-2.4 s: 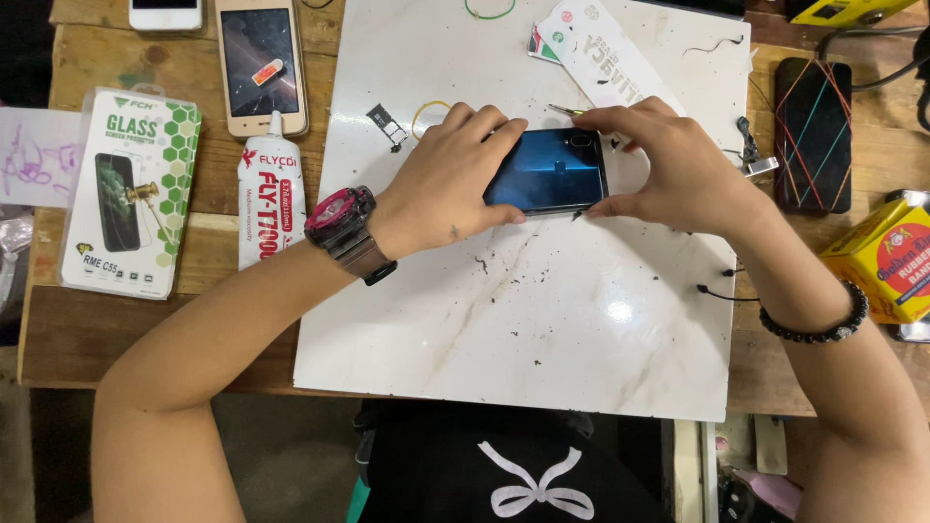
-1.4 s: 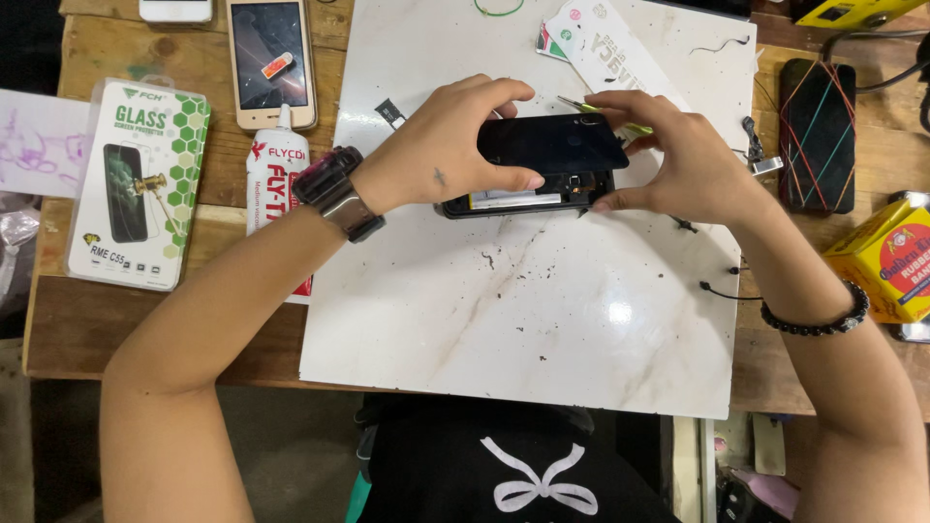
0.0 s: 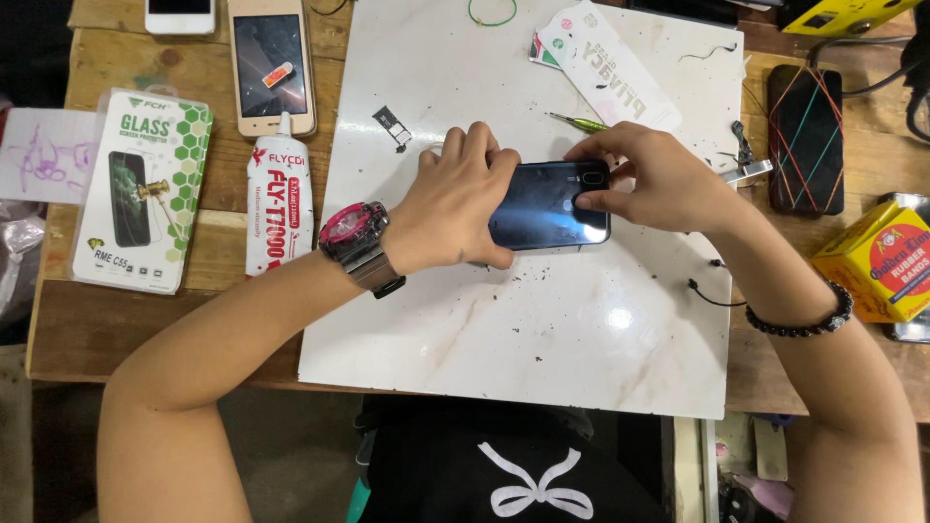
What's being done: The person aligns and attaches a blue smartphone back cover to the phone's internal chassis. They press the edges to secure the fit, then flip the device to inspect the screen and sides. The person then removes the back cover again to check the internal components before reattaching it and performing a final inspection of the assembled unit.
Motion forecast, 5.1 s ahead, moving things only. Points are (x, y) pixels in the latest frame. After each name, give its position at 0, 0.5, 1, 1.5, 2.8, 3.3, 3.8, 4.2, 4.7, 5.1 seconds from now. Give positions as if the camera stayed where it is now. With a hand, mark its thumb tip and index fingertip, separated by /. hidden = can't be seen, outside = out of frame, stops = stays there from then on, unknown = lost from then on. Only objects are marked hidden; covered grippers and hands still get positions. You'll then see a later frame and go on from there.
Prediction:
blue phone back cover: (535, 205) (541, 211) (549, 207) (546, 223) (552, 227) (545, 220) (545, 219) (545, 223) (541, 227) (546, 243)
smartphone chassis with battery: (541, 250) (544, 256) (550, 199) (547, 213) (553, 219) (541, 213) stops
yellow rubber band: hidden hidden hidden (438, 199) (397, 110) stops
left hand: (500, 264)/(501, 175) (502, 274)/(498, 184) (504, 226)/(502, 197) (484, 241)/(483, 197) (494, 231)/(510, 201) (479, 227)/(531, 198) (489, 221)/(547, 210) (495, 223)/(485, 204) (491, 251)/(486, 232) (488, 263)/(486, 247)
right hand: (583, 205)/(571, 159) (583, 214)/(582, 169) (605, 221)/(615, 193) (599, 231)/(611, 204) (595, 237)/(609, 210) (619, 226)/(609, 204) (626, 226)/(611, 200) (635, 218)/(620, 193) (630, 217)/(618, 194) (631, 211)/(618, 192)

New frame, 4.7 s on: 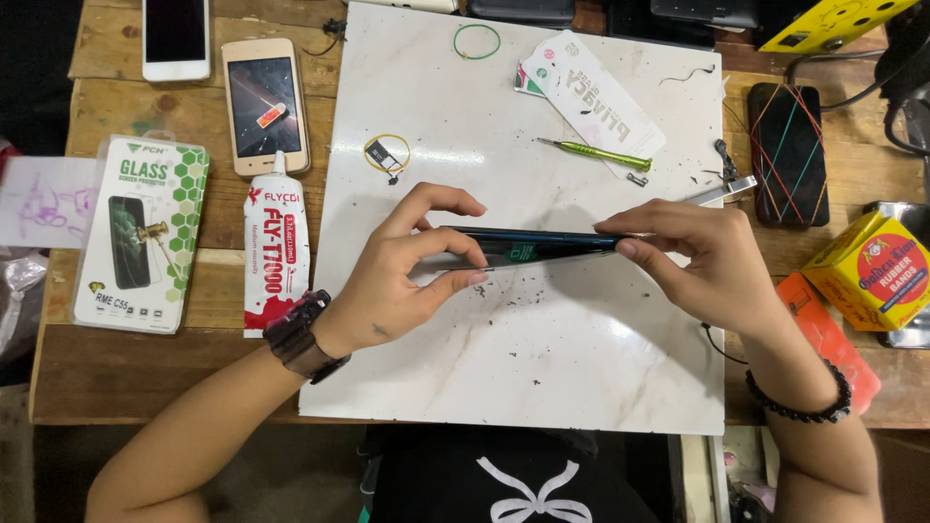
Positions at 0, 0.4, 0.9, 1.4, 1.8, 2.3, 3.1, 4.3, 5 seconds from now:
blue phone back cover: (530, 261) (536, 277) (519, 295) stops
smartphone chassis with battery: (529, 240) (528, 241) (528, 246) (526, 245) (524, 233) (546, 235) (626, 282) (589, 287) (586, 236)
left hand: (482, 287)/(476, 269) (480, 300)/(477, 285) (473, 257)/(494, 226) (467, 254)/(497, 223) (460, 243)/(466, 207) (489, 238)/(504, 198) (582, 294)/(613, 242) (552, 303)/(559, 272) (552, 241)/(575, 210)
right hand: (619, 246)/(606, 224) (619, 241)/(605, 222) (619, 254)/(611, 233) (619, 248)/(611, 236) (622, 237)/(617, 231) (640, 261)/(629, 232) (618, 280)/(636, 259) (633, 325)/(654, 291) (634, 281)/(650, 206)

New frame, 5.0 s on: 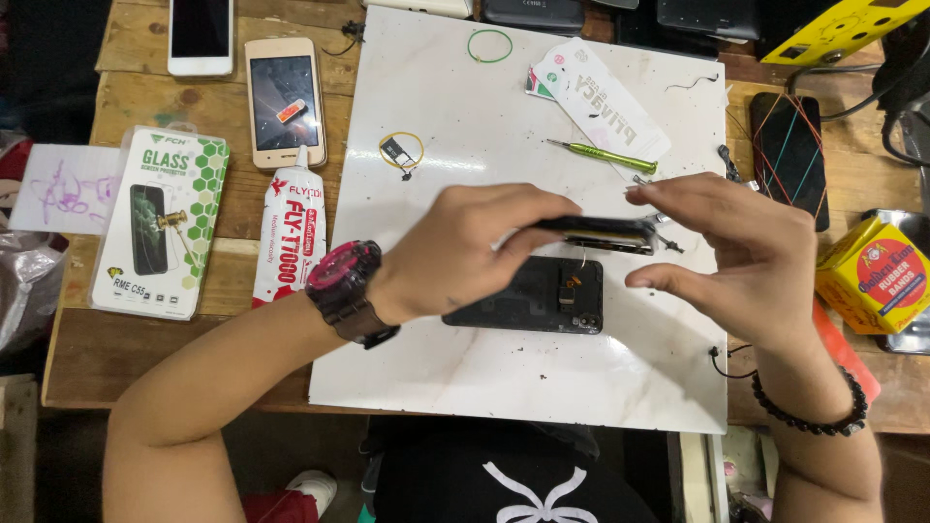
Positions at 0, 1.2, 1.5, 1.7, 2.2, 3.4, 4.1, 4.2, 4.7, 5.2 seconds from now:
smartphone chassis with battery: (584, 232) (529, 224) (530, 222) (529, 220) (530, 220) (529, 218) (529, 209) (527, 211) (524, 226) (528, 226)
left hand: (553, 237)/(575, 208) (456, 227)/(457, 204) (463, 229)/(464, 183) (462, 236)/(494, 168) (463, 240)/(498, 175) (464, 248)/(481, 183) (465, 252)/(479, 165) (467, 256)/(481, 172) (461, 261)/(475, 178) (469, 256)/(453, 217)
right hand: (630, 275)/(644, 205) (604, 242)/(606, 215) (609, 233)/(611, 210) (606, 234)/(607, 205) (597, 241)/(604, 226) (592, 247)/(602, 243) (600, 248)/(603, 246) (601, 247)/(599, 242) (598, 252)/(600, 256) (615, 249)/(609, 257)

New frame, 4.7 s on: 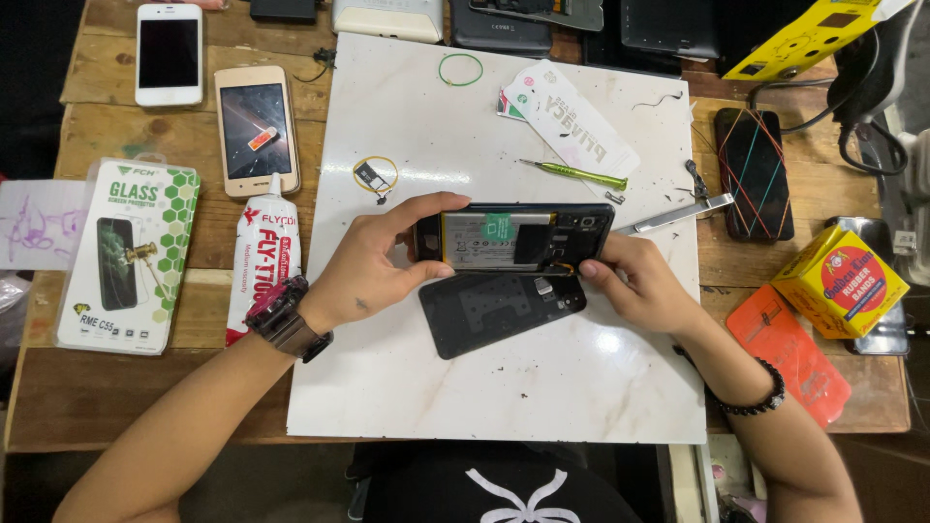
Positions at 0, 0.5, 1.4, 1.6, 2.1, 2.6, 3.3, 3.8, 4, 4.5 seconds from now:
left hand: (450, 277)/(463, 195) (458, 271)/(442, 232) (460, 273)/(440, 243) (461, 273)/(445, 237) (465, 280)/(459, 234) (469, 278)/(460, 232) (463, 260)/(453, 220) (463, 250)/(456, 197) (475, 259)/(465, 189) (476, 264)/(468, 188)
right hand: (585, 263)/(587, 268) (601, 261)/(596, 268) (586, 274)/(588, 272) (587, 270)/(594, 275) (593, 263)/(583, 229) (594, 253)/(588, 232) (586, 260)/(576, 230) (586, 264)/(579, 242) stops

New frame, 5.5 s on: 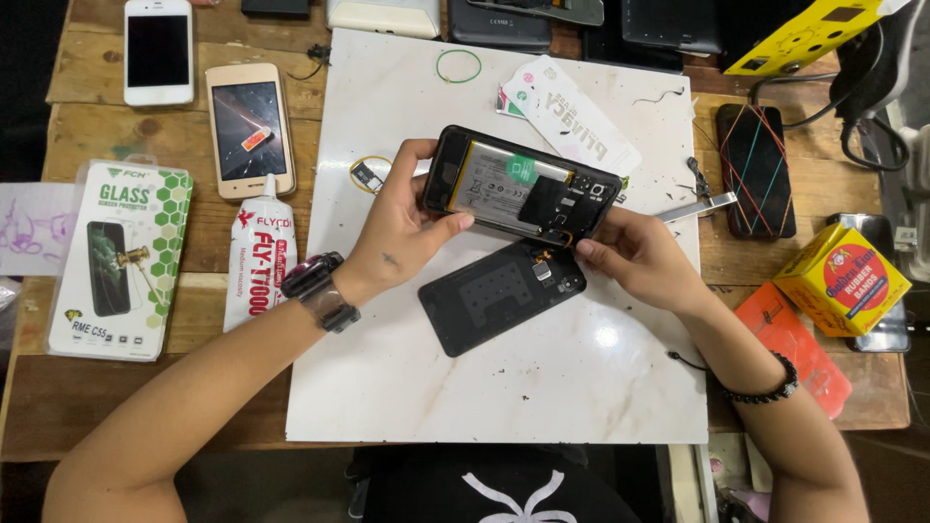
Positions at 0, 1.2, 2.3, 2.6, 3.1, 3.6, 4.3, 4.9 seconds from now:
smartphone chassis with battery: (520, 189) (530, 198) (518, 188) (520, 195) (522, 210) (524, 233) (513, 259) (521, 242)
left hand: (469, 219)/(450, 157) (533, 229)/(533, 203) (523, 242)/(521, 218) (526, 244)/(525, 218) (529, 245)/(532, 219) (532, 236)/(504, 231) (519, 239)/(506, 238) (524, 247)/(500, 239)
right hand: (582, 246)/(578, 240) (556, 240)/(559, 219) (608, 225)/(601, 205) (613, 224)/(607, 211) (603, 229)/(604, 214) (606, 248)/(603, 212) (590, 255)/(590, 248) (586, 248)/(605, 222)

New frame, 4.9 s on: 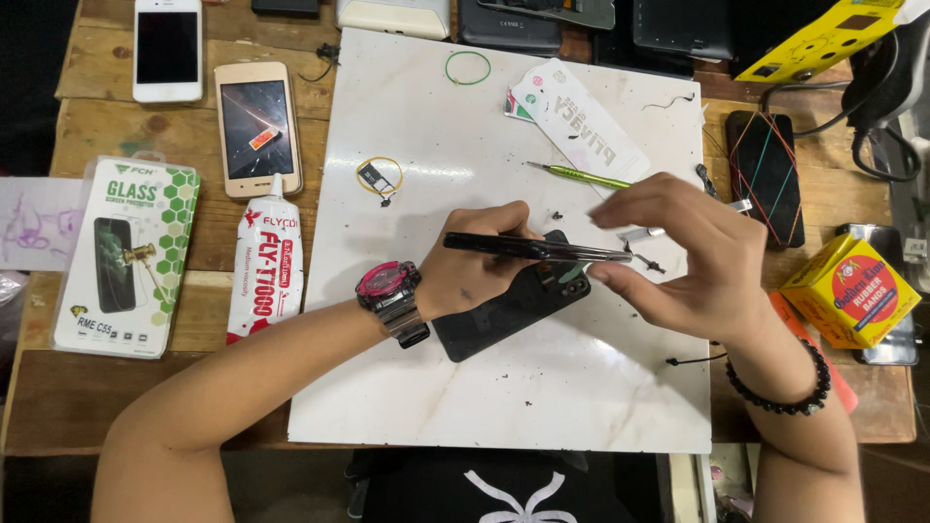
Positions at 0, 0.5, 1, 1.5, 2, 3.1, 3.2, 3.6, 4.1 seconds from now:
smartphone chassis with battery: (532, 248) (527, 245) (530, 197) (511, 232) (513, 243) (518, 256) (518, 258) (530, 259) (533, 258)
left hand: (535, 254)/(511, 246) (540, 260)/(514, 251) (538, 251)/(534, 231) (539, 255)/(551, 211) (536, 245)/(553, 228) (493, 273)/(484, 255) (492, 272)/(481, 258) (489, 275)/(478, 260) (505, 285)/(495, 260)
right hand: (601, 258)/(622, 232) (594, 245)/(595, 232) (603, 218)/(596, 187) (596, 245)/(582, 225) (582, 257)/(572, 239) (579, 266)/(569, 256) (571, 268)/(565, 254) (603, 266)/(597, 252) (596, 268)/(594, 261)

